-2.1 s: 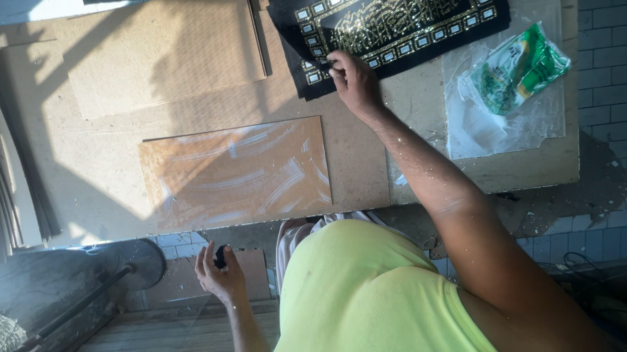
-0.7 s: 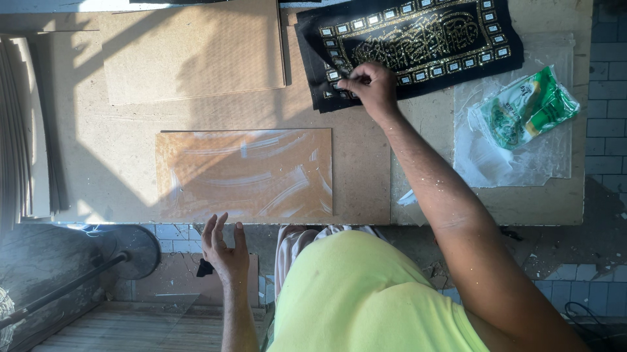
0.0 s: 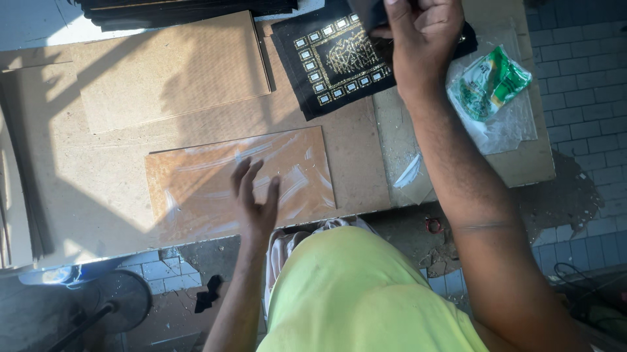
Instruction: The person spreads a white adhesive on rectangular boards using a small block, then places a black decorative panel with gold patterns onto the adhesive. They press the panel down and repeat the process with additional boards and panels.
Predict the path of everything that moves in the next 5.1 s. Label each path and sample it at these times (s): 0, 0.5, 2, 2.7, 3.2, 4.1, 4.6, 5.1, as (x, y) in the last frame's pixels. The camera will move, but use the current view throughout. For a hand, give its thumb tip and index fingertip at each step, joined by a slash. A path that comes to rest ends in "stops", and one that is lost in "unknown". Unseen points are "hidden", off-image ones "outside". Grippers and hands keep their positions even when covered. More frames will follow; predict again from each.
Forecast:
black panel with gold calligraphy: (370, 12) (278, 125) (260, 223) (240, 189) (236, 184) stops
rectangular brown board: (241, 184) (241, 184) (241, 184) (241, 184) (221, 137) (222, 133) hidden hidden
left hand: (279, 180)/(261, 162) (200, 189)/(193, 170) (146, 218)/(148, 216) (142, 165)/(143, 162) (131, 163)/(128, 159) (121, 158)/(121, 158) (120, 158)/(120, 157) (126, 169)/(134, 174)
right hand: (396, 3)/outside (352, 146)/(371, 118) (345, 177)/(345, 172) (324, 133)/(327, 132) (328, 130)/(330, 131) (331, 125)/(335, 129) (331, 125)/(334, 130) (341, 138)/(338, 146)

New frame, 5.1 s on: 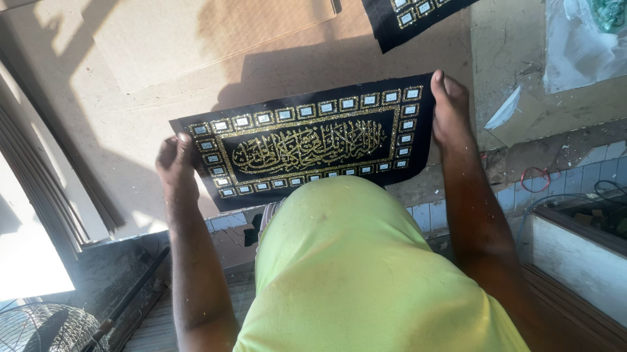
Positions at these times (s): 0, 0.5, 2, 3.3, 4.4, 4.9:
black panel with gold calligraphy: (308, 145) (306, 131) (289, 119) (298, 127) (301, 129) (306, 138)
left hand: (185, 137)/(191, 140) (194, 149)/(196, 149) (137, 143)/(145, 141) (244, 151)/(205, 131) (291, 138)/(254, 107) (273, 194)/(232, 161)
right hand: (437, 75)/(428, 86) (423, 107)/(418, 101) (450, 82)/(428, 82) (363, 124)/(397, 87) (314, 145)/(329, 93) (363, 169)/(373, 124)

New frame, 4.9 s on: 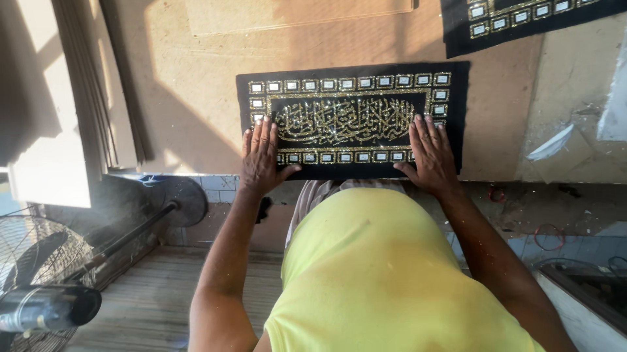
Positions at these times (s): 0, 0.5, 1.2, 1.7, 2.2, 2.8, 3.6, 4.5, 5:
black panel with gold calligraphy: (348, 119) (355, 145) (358, 155) (364, 141) (320, 28) outside outside outside outside
rectangular brown board: (299, 12) (299, 12) (299, 12) (299, 12) (299, 12) (299, 12) (299, 12) outside outside
left hand: (300, 166)/(271, 123) (300, 190)/(276, 151) (314, 186)/(316, 180) (319, 180)/(320, 165) (274, 88)/(273, 79) outside outside (315, 13)/outside (259, 12)/outside
right hand: (396, 164)/(417, 123) (407, 184)/(412, 156) (401, 212)/(421, 169) (404, 118)/(407, 100) (327, 102)/(345, 107) outside outside (406, 27)/outside (531, 172)/(560, 176)

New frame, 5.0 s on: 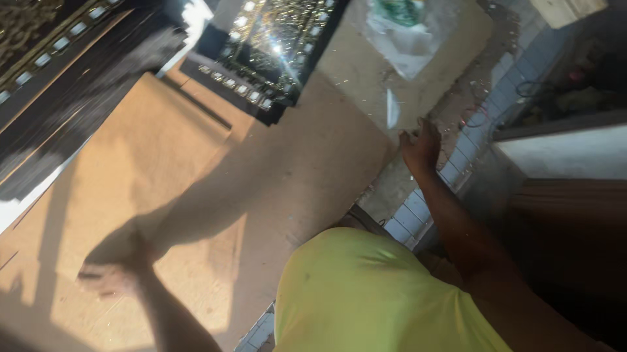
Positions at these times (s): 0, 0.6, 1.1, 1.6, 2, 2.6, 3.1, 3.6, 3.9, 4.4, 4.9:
rectangular brown board: (152, 176) (120, 183) (195, 229) (288, 210) (302, 192) stops
small square glue spreader block: (404, 110) (398, 114) (399, 114) (466, 77) (488, 69) outside outside outside outside outside (407, 18)
green plastic glue pouch: (396, 12) (396, 12) (396, 12) (396, 12) (396, 12) (385, 13) (374, 34) (373, 17) (376, 18) (371, 19) (378, 15)
left hand: (137, 228)/(74, 269) (157, 251)/(130, 285) (203, 272)/(195, 290) (243, 277)/(229, 294) (293, 159)/(278, 156) outside outside outside outside outside outside
right hand: (403, 136)/(419, 123) (403, 125)/(417, 122) (402, 125)/(401, 123) (476, 82)/(467, 78) (488, 80)/(487, 71) outside outside outside outside outside (417, 3)/(411, 5)

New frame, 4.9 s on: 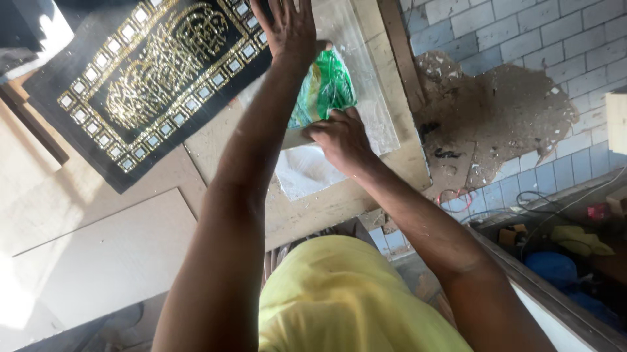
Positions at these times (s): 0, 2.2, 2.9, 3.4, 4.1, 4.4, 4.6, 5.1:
rectangular brown board: (108, 259) (108, 259) (108, 259) (108, 259) (166, 272) (159, 282) (155, 280) (152, 285)
small square glue spreader block: (299, 138) (296, 171) (307, 213) (265, 288) (159, 336) (188, 287) (104, 343) (122, 337)
green plastic glue pouch: (323, 88) hidden (312, 98) (312, 98) hidden hidden hidden hidden
right hand: (316, 128)/(308, 127) (314, 166)/(299, 159) (306, 227)/(306, 217) (265, 303)/(272, 285) (179, 333)/(158, 331) (192, 302)/(188, 295) (125, 346)/(113, 341) outside/(134, 345)

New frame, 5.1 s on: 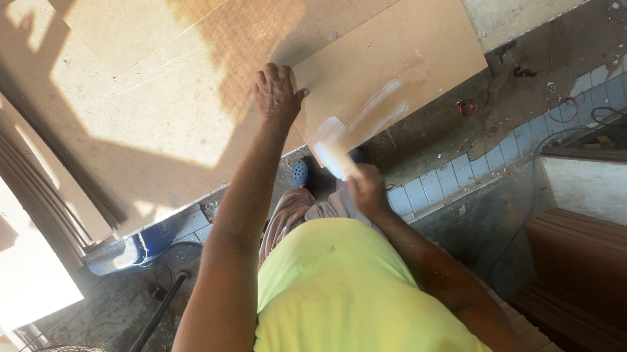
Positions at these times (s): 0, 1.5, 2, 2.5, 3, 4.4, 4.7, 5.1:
rectangular brown board: (384, 73) (294, 75) (287, 76) (297, 67) (379, 90) (334, 85) (326, 79) (322, 83)
small square glue spreader block: (333, 158) (342, 142) (332, 109) (344, 143) (450, 103) (292, 161) (272, 174) (386, 32)
left hand: (306, 93)/(286, 70) (275, 130)/(258, 93) (274, 130)/(258, 95) (275, 126)/(264, 99) (273, 120)/(262, 105) (263, 147)/(232, 91) (265, 145)/(235, 91) (253, 130)/(237, 94)
right hand: (347, 175)/(345, 168) (349, 169)/(351, 150) (341, 127)/(340, 125) (357, 158)/(355, 153) (460, 110)/(452, 108) (314, 167)/(310, 162) (302, 173)/(296, 167) (385, 51)/(382, 52)

